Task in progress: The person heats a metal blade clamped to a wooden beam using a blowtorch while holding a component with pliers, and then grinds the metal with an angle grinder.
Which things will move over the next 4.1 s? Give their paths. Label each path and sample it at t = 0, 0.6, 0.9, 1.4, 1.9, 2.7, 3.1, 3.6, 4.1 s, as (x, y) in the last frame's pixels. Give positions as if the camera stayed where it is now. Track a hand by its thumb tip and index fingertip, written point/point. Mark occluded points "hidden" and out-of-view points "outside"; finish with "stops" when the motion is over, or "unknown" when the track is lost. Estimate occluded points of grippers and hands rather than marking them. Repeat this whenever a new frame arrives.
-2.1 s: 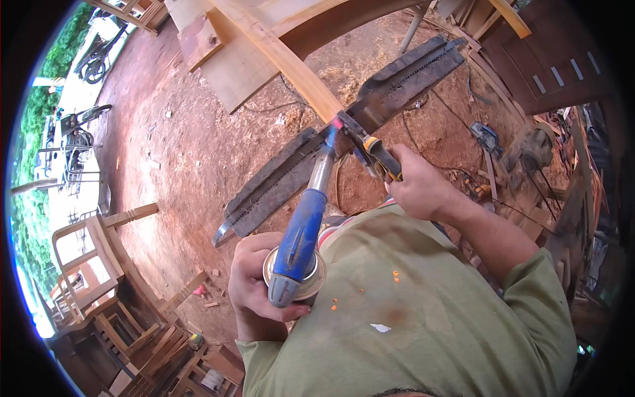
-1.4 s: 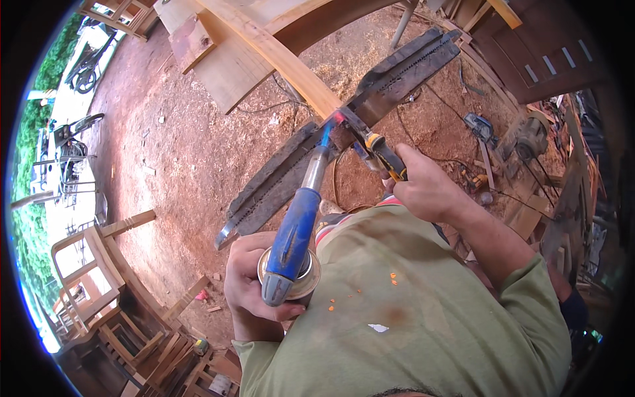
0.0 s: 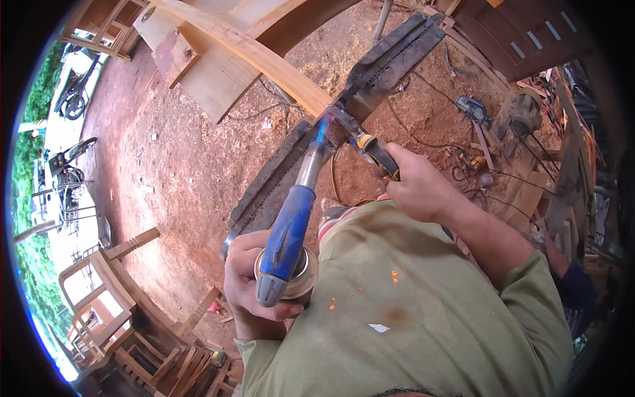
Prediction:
blue blowtorch on gas canister: (285, 256) (275, 247) (279, 243) (259, 245) (246, 253) (256, 256) stops
left hand: (302, 307)/(286, 267) (289, 299)/(275, 262) (289, 299)/(277, 256) (273, 296)/(266, 255) (264, 303)/(255, 257) (270, 305)/(262, 263) (271, 305)/(263, 259) stops
right hand: (394, 179)/(384, 167) (392, 182)/(377, 166) (394, 181)/(383, 174) (391, 182)/(383, 174) (388, 179)/(378, 171) (394, 184)/(378, 174) (390, 182)/(377, 174) stops

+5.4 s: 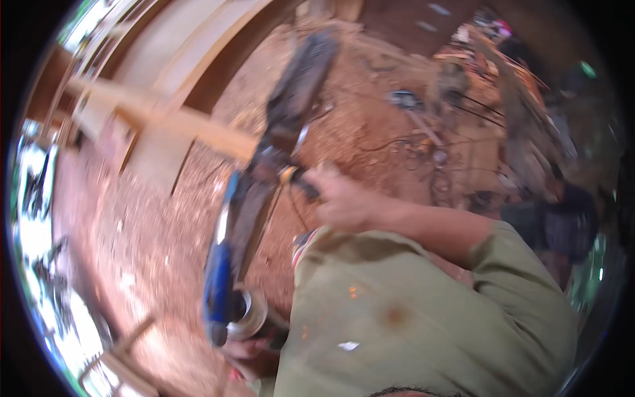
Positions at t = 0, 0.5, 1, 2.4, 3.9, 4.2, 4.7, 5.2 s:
blue blowtorch on gas canister: (234, 298) (232, 304) (242, 326) (82, 188) (139, 144) stops
yellow and black pliers: (291, 176) (289, 171) (294, 167) (391, 92) (334, 148) (309, 163) (306, 154) (350, 145)
left hand: (250, 341)/(216, 303) (252, 341)/(214, 303) (269, 354)/(226, 313) (91, 187)/(78, 180) (139, 161)/(135, 167) (133, 184)/(131, 189) (123, 181)/(127, 187) (123, 149)/(136, 146)
right hand: (322, 203)/(307, 190) (317, 200)/(300, 186) (322, 197)/(309, 188) (395, 114)/(397, 112) (355, 167)/(351, 160) (331, 176)/(339, 169) (326, 177)/(336, 166) (360, 191)/(358, 178)

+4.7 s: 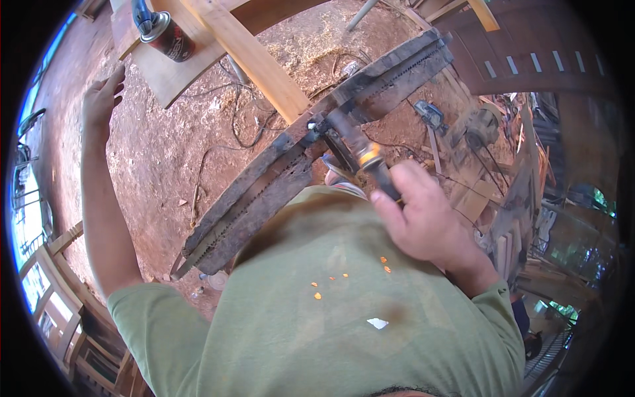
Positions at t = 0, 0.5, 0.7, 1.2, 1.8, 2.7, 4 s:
yellow and black pliers: (369, 156) (408, 167) (396, 176) (388, 173) (388, 164) (367, 179) (349, 183)
left hand: (119, 68)/(122, 77) (138, 30)/(156, 31) (130, 33)/(154, 27) (136, 33)/(149, 27) (156, 25)/(164, 25) (108, 76)/(123, 77) (174, 245)/(179, 244)
right hand: (380, 195)/(393, 187) (394, 217)/(397, 202) (387, 223)/(386, 200) (387, 214)/(381, 198) (381, 204)/(380, 189) (371, 227)/(365, 208) (357, 224)/(357, 208)

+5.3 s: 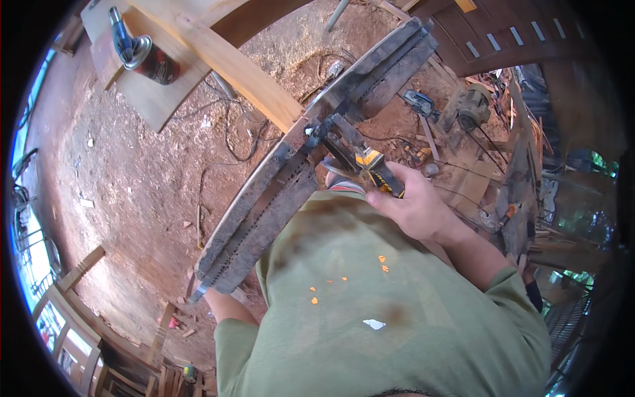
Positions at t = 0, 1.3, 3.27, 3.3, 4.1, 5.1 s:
yellow and black pliers: (369, 160) (380, 139) (370, 149) (372, 144) (424, 166) (358, 188)
left hand: (194, 268)/(199, 264) (277, 293)/(279, 293) (220, 257)/(221, 262) (220, 258)/(221, 262) (237, 253)/(241, 257) (357, 215)/(362, 220)
right hand: (370, 195)/(370, 183) (391, 184)/(373, 156) (381, 218)/(372, 165) (381, 214)/(375, 163) (407, 222)/(398, 185) (364, 235)/(352, 185)

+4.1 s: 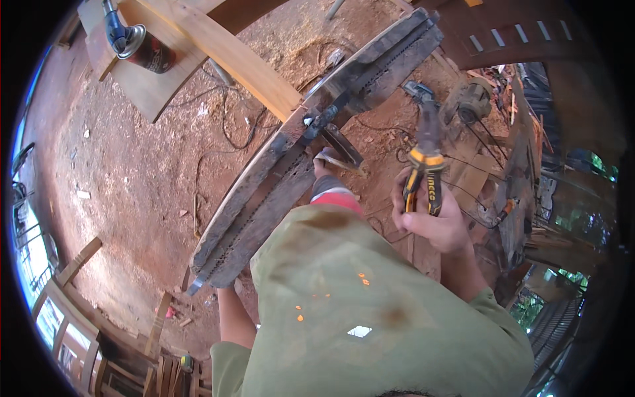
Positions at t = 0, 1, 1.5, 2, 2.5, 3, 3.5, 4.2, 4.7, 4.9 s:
yellow and black pliers: (427, 161) (358, 180) (353, 176) (358, 173) (360, 188) (352, 158) (371, 137) (383, 203) (383, 210) (384, 211)
left hand: (232, 242)/(237, 245) (356, 208)/(361, 213) (356, 202)/(362, 207) (371, 200)/(366, 211) (377, 213)/(363, 226) (358, 236)/(353, 228) (347, 232)/(347, 219) (355, 232)/(357, 220) (354, 239)/(356, 224) (354, 240)/(356, 226)
right hand: (407, 217)/(398, 179) (362, 229)/(351, 177) (348, 226)/(348, 179) (351, 219)/(344, 179) (358, 229)/(354, 179) (357, 205)/(355, 149) (367, 202)/(363, 149) (391, 251)/(367, 211) (390, 259)/(366, 210) (389, 260)/(365, 213)

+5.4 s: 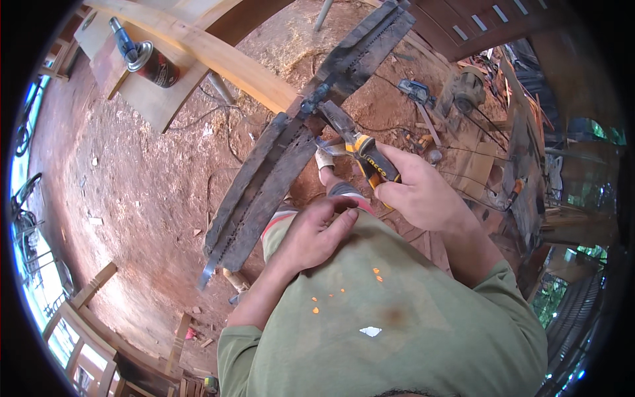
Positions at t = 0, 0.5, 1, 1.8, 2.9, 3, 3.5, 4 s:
yellow and black pliers: (359, 147) (355, 141) (358, 141) (361, 136) (343, 163) (343, 164) (364, 162) (356, 153)
left hand: (354, 215)/(355, 204) (347, 213)/(348, 201) (344, 212)/(346, 201) (343, 211)/(345, 200) (351, 204)/(349, 193) (349, 203)/(348, 193) (359, 201)/(356, 187) (196, 318)/(148, 260)
right hand: (386, 186)/(359, 162) (363, 176)/(354, 154) (358, 173)/(359, 169) (361, 168)/(357, 149) (359, 187)/(360, 168) (361, 190)/(360, 171) (370, 192)/(361, 171) (363, 184)/(358, 159)

